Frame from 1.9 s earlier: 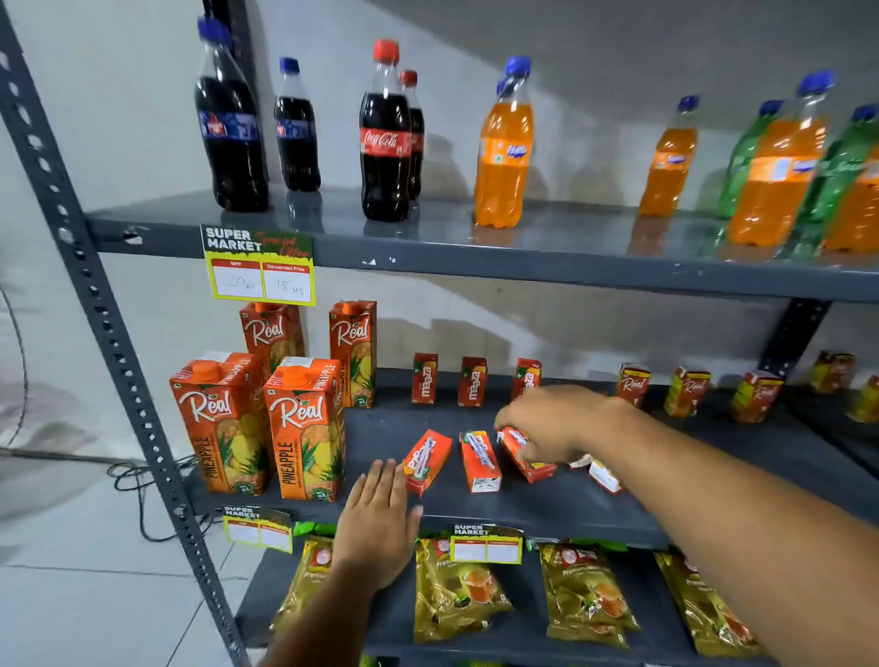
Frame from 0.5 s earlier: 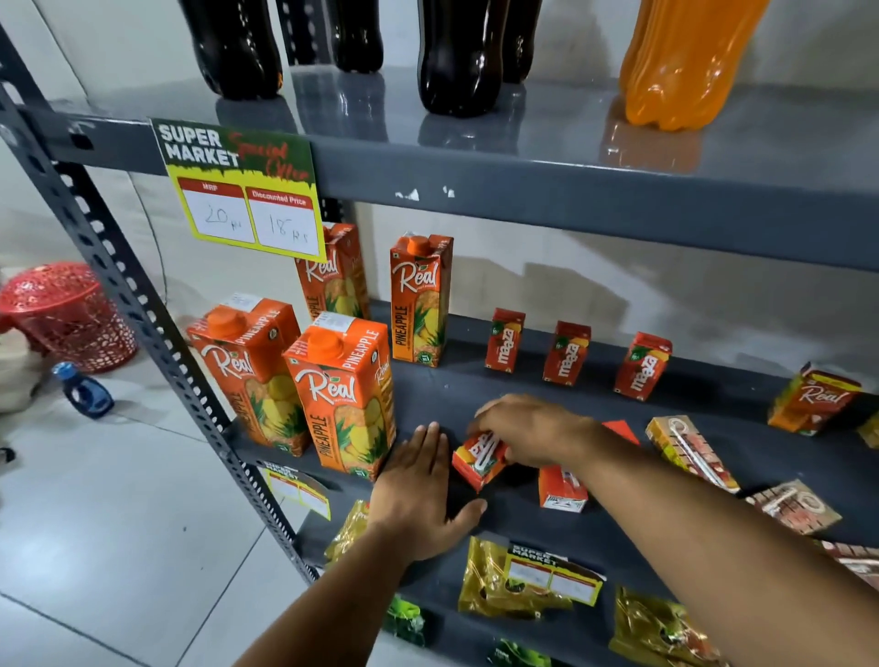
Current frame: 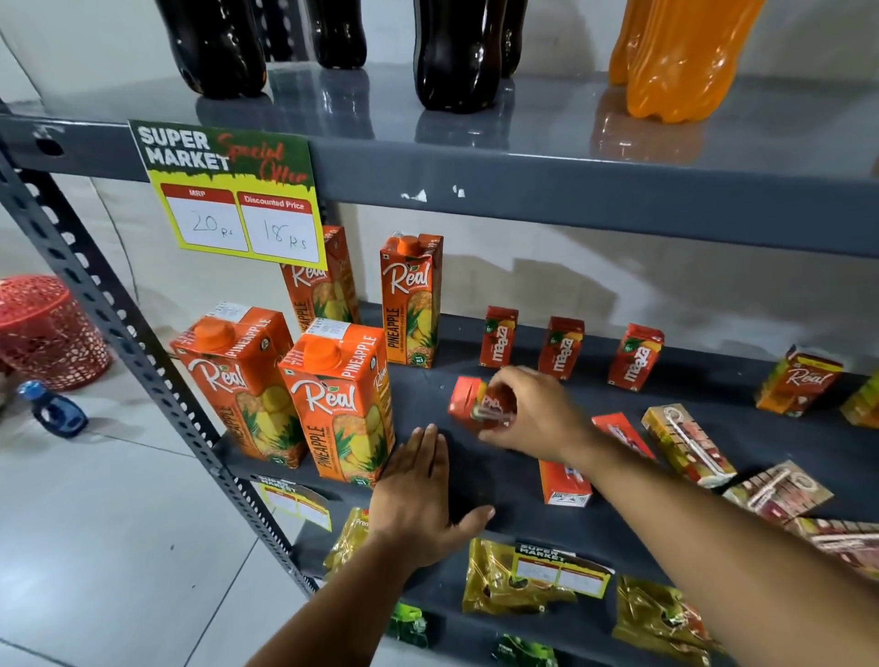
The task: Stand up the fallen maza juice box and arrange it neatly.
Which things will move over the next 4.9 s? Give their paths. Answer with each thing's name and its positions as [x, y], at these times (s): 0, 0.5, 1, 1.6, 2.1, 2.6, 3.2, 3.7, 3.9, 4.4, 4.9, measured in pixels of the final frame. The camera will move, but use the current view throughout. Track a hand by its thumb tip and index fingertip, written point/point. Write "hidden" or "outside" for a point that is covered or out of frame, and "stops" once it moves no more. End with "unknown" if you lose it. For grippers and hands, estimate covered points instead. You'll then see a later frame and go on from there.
small red Maaza juice box: [479, 403] [500, 411] [495, 418] [498, 432] stops
small red Maaza juice box: [564, 481] [564, 481] [564, 481] [564, 481] [574, 474] [571, 434] [573, 440] [571, 433] [569, 430] [554, 432] [554, 433]
small red Maaza juice box: [624, 437] [624, 437] [624, 437] [624, 437] [624, 437] [624, 437] [624, 437] [624, 437] [624, 437] [624, 437] [625, 461]
left hand: [487, 502]/[437, 429] [488, 503]/[438, 429] [489, 503]/[437, 432] [488, 503]/[436, 430] [487, 503]/[437, 430] [488, 503]/[439, 429] [485, 503]/[437, 431] [486, 502]/[437, 431] [485, 502]/[438, 432] [487, 502]/[438, 431] [471, 483]/[437, 433]
right hand: [477, 432]/[489, 394] [463, 426]/[516, 395] [470, 404]/[515, 366] [525, 425]/[470, 392] [536, 436]/[584, 434] [552, 413]/[593, 390] [535, 443]/[590, 416] [532, 454]/[583, 428] [528, 447]/[585, 426] [547, 456]/[557, 425] [616, 434]/[631, 404]

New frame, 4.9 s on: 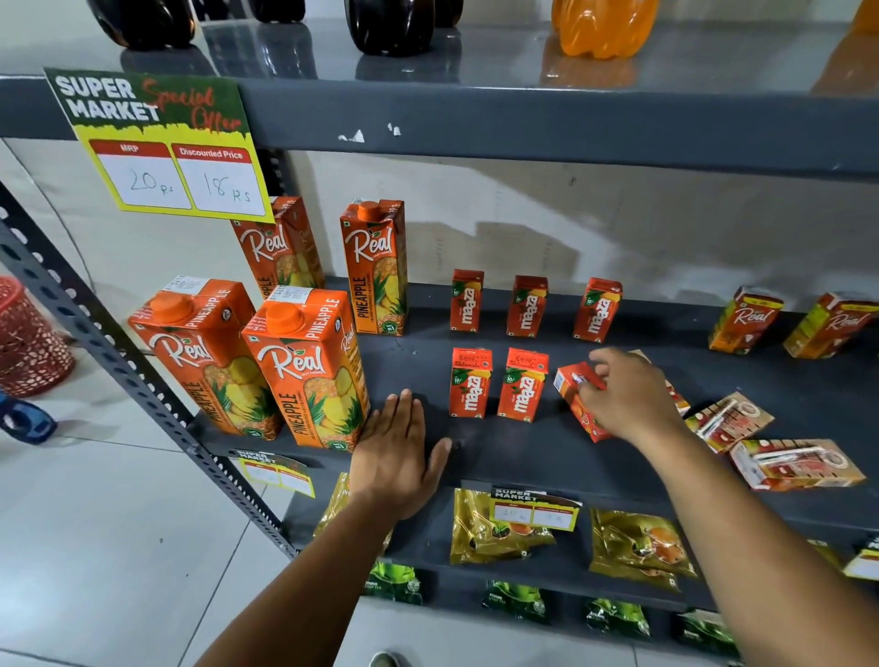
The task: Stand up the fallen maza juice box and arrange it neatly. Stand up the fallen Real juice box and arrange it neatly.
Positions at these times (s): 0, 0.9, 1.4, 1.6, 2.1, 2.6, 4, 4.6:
small red Maaza juice box: [584, 399] [592, 389] [606, 398] [607, 400] [592, 392] [589, 387] stops
small Real juice box: [797, 463] [797, 463] [797, 463] [797, 463] [797, 463] [797, 463] [860, 469] [863, 467]
left hand: [445, 437]/[412, 395] [443, 438]/[411, 398] [444, 437]/[411, 397] [445, 438]/[411, 397] [445, 438]/[411, 399] [443, 439]/[409, 401] [673, 480]/[639, 434] [672, 478]/[637, 434]
right hand: [580, 380]/[593, 352] [588, 416]/[615, 388] [614, 395]/[585, 368] [631, 390]/[581, 359] [587, 390]/[585, 351] [571, 330]/[589, 346] [824, 474]/[797, 416] [819, 488]/[795, 421]

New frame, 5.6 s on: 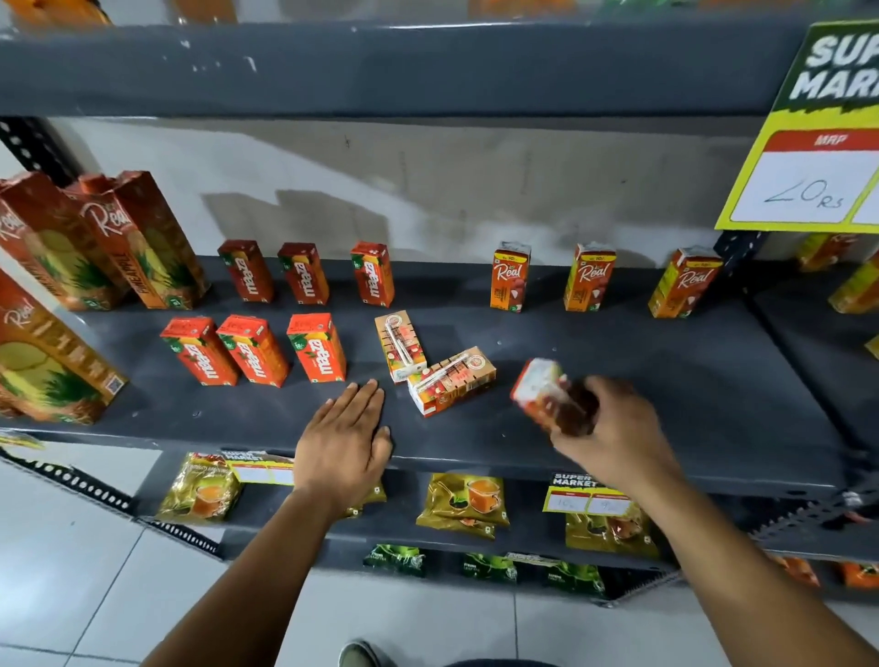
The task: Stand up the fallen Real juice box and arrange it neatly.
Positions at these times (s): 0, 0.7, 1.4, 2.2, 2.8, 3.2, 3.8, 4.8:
small Real juice box: [452, 381] [452, 381] [452, 381] [444, 383] [454, 376] [492, 349] [506, 352] [498, 348]
small Real juice box: [552, 396] [584, 352] stops
right hand: [549, 435]/[565, 398] [543, 375]/[608, 357] [572, 388]/[588, 352] [454, 400]/[456, 332] [464, 389]/[465, 334] [456, 364]/[509, 351] [473, 379]/[522, 355] [407, 382]/[426, 342]

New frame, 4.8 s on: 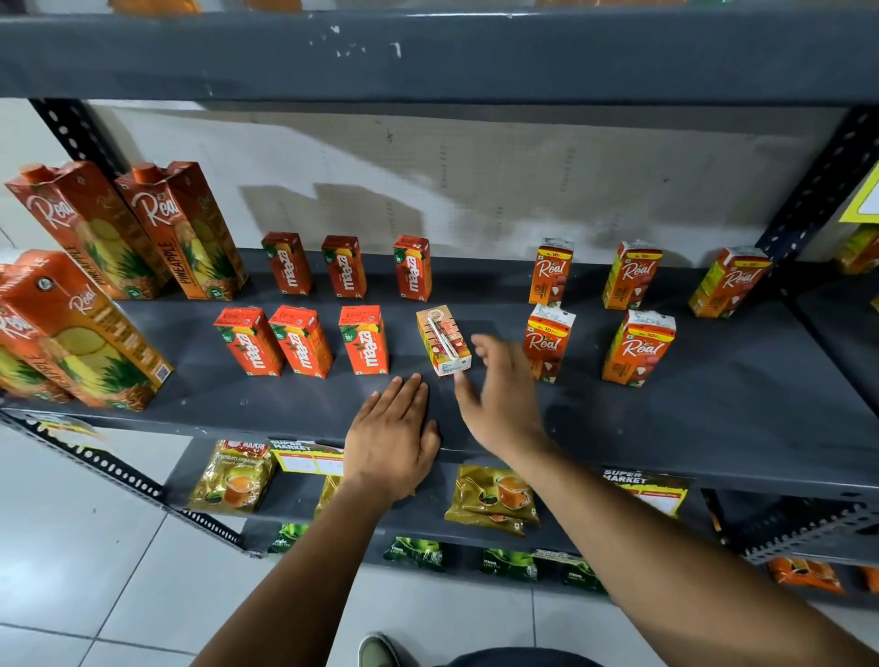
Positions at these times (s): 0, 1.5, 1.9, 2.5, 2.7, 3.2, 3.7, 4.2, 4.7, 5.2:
small Real juice box: [444, 340] [708, 374] [712, 371] [712, 376] [707, 373] [700, 368] [683, 360] [687, 356] [690, 359] [731, 418]
small Real juice box: [547, 344] [547, 344] [547, 344] [547, 344] [547, 344] [550, 343] [593, 344] [595, 346] [600, 349] [625, 404]
small Real juice box: [639, 348] [639, 348] [639, 348] [639, 348] [639, 348] [639, 348] [638, 351] [641, 350] [644, 354] [678, 413]
left hand: [431, 420]/[418, 388] [525, 421]/[495, 384] [526, 420]/[494, 384] [527, 419]/[495, 381] [527, 420]/[496, 381] [555, 307]/[542, 313] [623, 313]/[599, 318] [622, 311]/[599, 316] [630, 319]/[608, 323] [664, 388]/[637, 380]
right hand: [456, 376]/[475, 337] [744, 364]/[690, 318] [749, 359]/[696, 320] [699, 356]/[706, 334] [689, 340]/[705, 329] [724, 312]/[710, 317] [683, 310]/[679, 313] [685, 308]/[692, 307] [684, 314]/[698, 310] [723, 366]/[709, 376]

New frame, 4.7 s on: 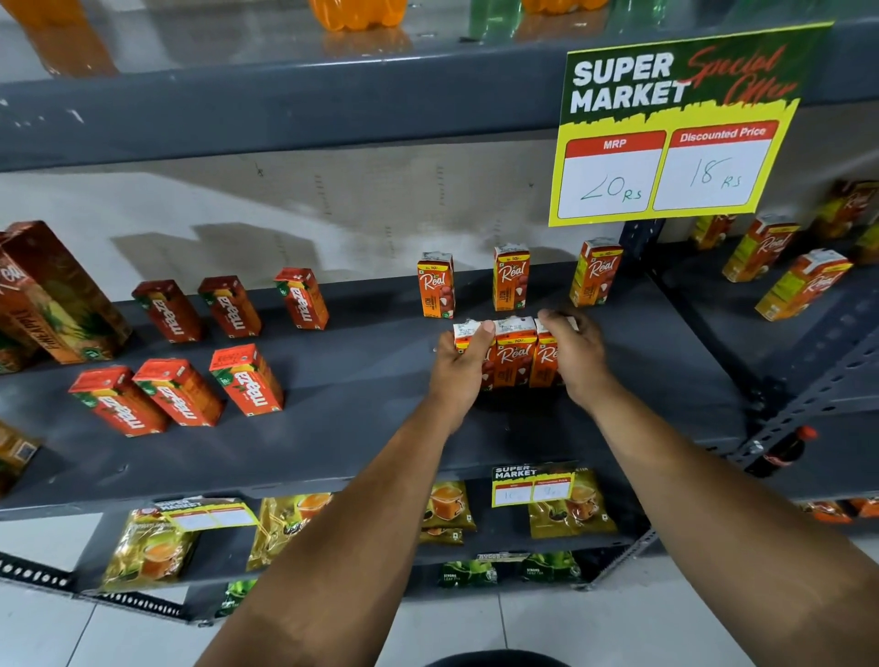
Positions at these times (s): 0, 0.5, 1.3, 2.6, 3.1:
small Real juice box: [549, 351] [583, 401] stops
small Real juice box: [475, 353] [498, 402] [492, 400] [495, 405] [498, 407]
small Real juice box: [512, 352] [543, 403] [539, 401] [544, 406] [545, 406]
left hand: [492, 322]/[478, 327] [517, 383]/[503, 378] [520, 441]/[504, 397] [516, 410]/[484, 361] [469, 380]/[499, 373]
right hand: [541, 309]/[551, 304] [576, 353]/[569, 363] [566, 434]/[563, 396] [637, 362]/[604, 353] [617, 370]/[572, 365]

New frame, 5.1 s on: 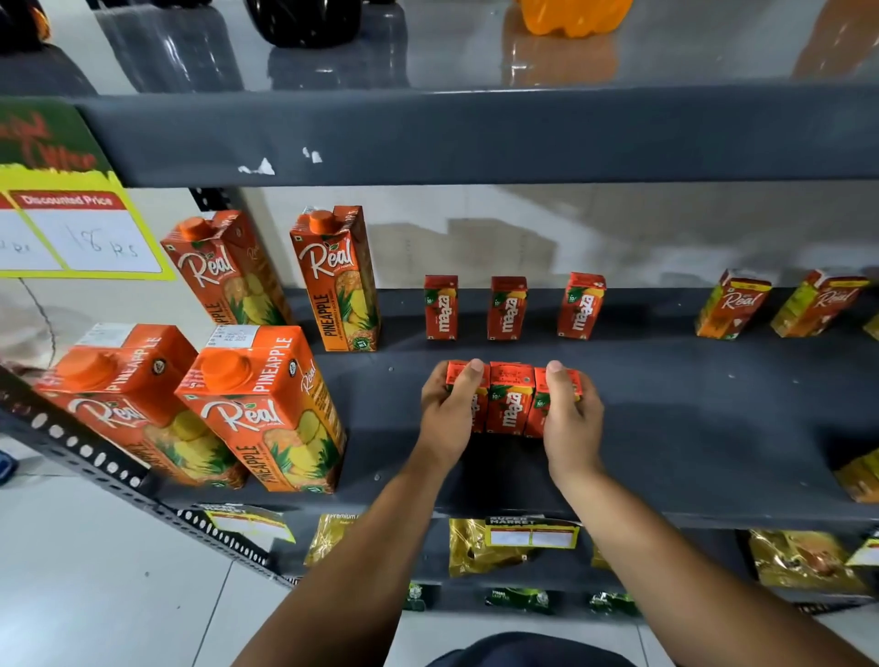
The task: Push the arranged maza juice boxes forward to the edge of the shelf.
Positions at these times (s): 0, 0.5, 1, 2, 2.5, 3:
small red Maaza juice box: [467, 395] [469, 402] [469, 408] [470, 438] [471, 457] [471, 457]
small red Maaza juice box: [510, 397] [512, 403] [511, 406] [515, 441] [518, 460] [517, 460]
small red Maaza juice box: [552, 402] [555, 407] [556, 408] [560, 440] [566, 459] [566, 461]
left hand: [479, 363]/[483, 374] [478, 373]/[485, 382] [460, 369]/[473, 368] [469, 392]/[475, 409] [468, 415]/[464, 432] [468, 417]/[467, 427]
right hand: [552, 364]/[539, 373] [542, 369]/[532, 380] [544, 371]/[538, 387] [547, 402]/[537, 417] [551, 421]/[541, 437] [552, 423]/[543, 440]

